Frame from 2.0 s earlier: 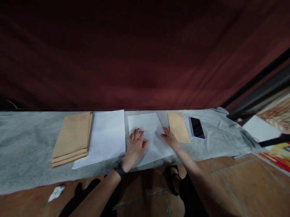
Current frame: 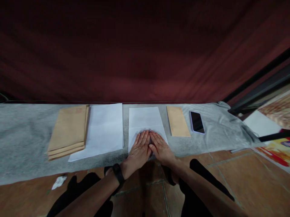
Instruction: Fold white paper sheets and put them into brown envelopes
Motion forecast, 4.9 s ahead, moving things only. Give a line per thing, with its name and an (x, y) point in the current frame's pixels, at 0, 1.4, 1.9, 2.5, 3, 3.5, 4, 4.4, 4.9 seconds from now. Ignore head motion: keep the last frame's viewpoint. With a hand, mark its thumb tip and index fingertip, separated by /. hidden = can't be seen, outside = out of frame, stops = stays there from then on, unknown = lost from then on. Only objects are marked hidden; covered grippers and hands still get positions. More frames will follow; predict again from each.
left hand: (148, 147)/(150, 135) (149, 144)/(149, 132) (146, 131)/(146, 123) (142, 121)/(140, 115) (138, 117)/(134, 111) (150, 129)/(151, 119) (143, 121)/(141, 113) (139, 118)/(134, 112) (146, 129)/(144, 120)
right hand: (151, 145)/(150, 133) (152, 142)/(150, 133) (148, 131)/(147, 124) (150, 122)/(150, 116) (152, 117)/(155, 111) (144, 119)/(142, 116) (148, 116)/(149, 111) (152, 115)/(156, 109) (148, 127)/(150, 119)

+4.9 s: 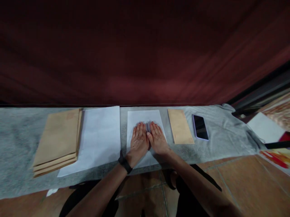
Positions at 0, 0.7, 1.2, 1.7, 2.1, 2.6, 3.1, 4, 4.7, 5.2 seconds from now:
left hand: (146, 135)/(144, 125) (139, 135)/(134, 125) (147, 153)/(151, 139) (143, 149)/(140, 136) (146, 143)/(144, 131) (145, 131)/(144, 122) (136, 125)/(132, 116) (139, 121)/(136, 113) (138, 124)/(134, 115) (146, 139)/(145, 129)
right hand: (148, 133)/(150, 124) (156, 138)/(159, 127) (148, 156)/(149, 140) (156, 152)/(158, 138) (155, 142)/(155, 131) (148, 131)/(148, 123) (155, 124)/(158, 117) (148, 119)/(150, 113) (153, 125)/(157, 117) (152, 144)/(153, 132)

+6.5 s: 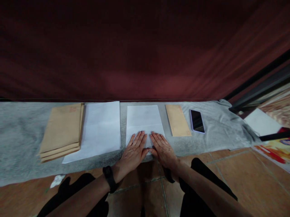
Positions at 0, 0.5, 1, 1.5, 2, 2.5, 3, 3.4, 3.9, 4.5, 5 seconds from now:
creased white paper sheet: (145, 128) (145, 128) (145, 128) (147, 127) (151, 124) (150, 125) stops
left hand: (148, 150)/(147, 136) (143, 156)/(146, 141) (133, 155)/(145, 145) (135, 140)/(136, 140) (133, 129)/(129, 133) (132, 127)/(133, 129) (131, 129)/(132, 129) (144, 128)/(144, 121) (146, 124)/(142, 116) (138, 124)/(134, 115) (147, 132)/(148, 123)
right hand: (150, 150)/(150, 136) (156, 148)/(153, 136) (159, 155)/(154, 138) (165, 139)/(161, 139) (166, 123)/(164, 123) (164, 128)/(166, 115) (149, 132)/(149, 122) (148, 131)/(147, 123) (153, 125)/(155, 117) (157, 126)/(160, 118) (147, 133)/(148, 124)

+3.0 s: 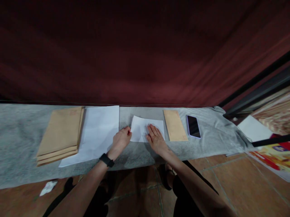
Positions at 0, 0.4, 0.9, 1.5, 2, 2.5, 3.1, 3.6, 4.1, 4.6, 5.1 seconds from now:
left hand: (129, 133)/(130, 133) (143, 132)/(142, 125) (145, 129)/(141, 120) (137, 129)/(133, 120) (145, 137)/(146, 128) (139, 133)/(137, 124) (142, 131)/(141, 122) (146, 129)/(146, 121) (139, 128)/(138, 120) (135, 128)/(131, 120) (144, 138)/(146, 128)
right hand: (148, 136)/(147, 127) (146, 136)/(146, 128) (151, 129)/(153, 122) (155, 131)/(158, 123) (145, 137)/(146, 128) (150, 136)/(153, 127) (152, 132)/(155, 124) (148, 128)/(150, 122) (151, 129)/(155, 122) (154, 132)/(158, 124) (147, 138)/(148, 129)

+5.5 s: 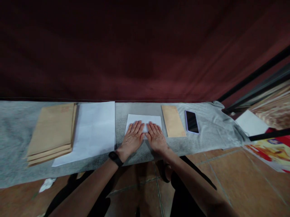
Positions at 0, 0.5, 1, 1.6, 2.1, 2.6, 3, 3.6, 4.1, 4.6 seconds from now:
left hand: (143, 134)/(144, 125) (141, 134)/(143, 125) (136, 131)/(135, 122) (138, 130)/(136, 120) (143, 130)/(144, 122) (143, 126)/(144, 118) (141, 124)/(141, 116) (135, 124)/(133, 115) (133, 124)/(130, 114) (143, 132)/(144, 123)
right hand: (147, 134)/(147, 125) (152, 132)/(153, 123) (155, 131)/(157, 123) (153, 130)/(153, 122) (146, 131)/(146, 123) (146, 126)/(146, 119) (146, 124)/(148, 117) (151, 125)/(155, 117) (153, 127)/(156, 119) (145, 132)/(146, 123)

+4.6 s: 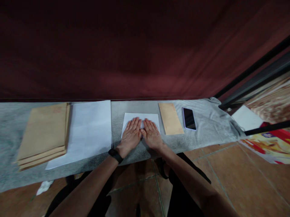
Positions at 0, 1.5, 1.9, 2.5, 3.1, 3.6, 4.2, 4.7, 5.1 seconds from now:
creased white paper sheet: (141, 125) (141, 125) (141, 125) (141, 125) (141, 125) (141, 125) (141, 125) (142, 124) (146, 113)
left hand: (140, 131)/(141, 121) (142, 130)/(143, 121) (140, 126)/(141, 117) (134, 123)/(132, 114) (129, 126)/(127, 116) (137, 132)/(137, 122) (128, 127)/(125, 118) (129, 125)/(124, 116) (130, 118)/(131, 115)
right hand: (142, 130)/(143, 122) (142, 128)/(144, 120) (143, 125)/(143, 118) (146, 123)/(151, 115) (149, 128)/(153, 119) (142, 134)/(145, 124) (148, 131)/(152, 121) (139, 136)/(142, 122) (154, 118)/(150, 112)

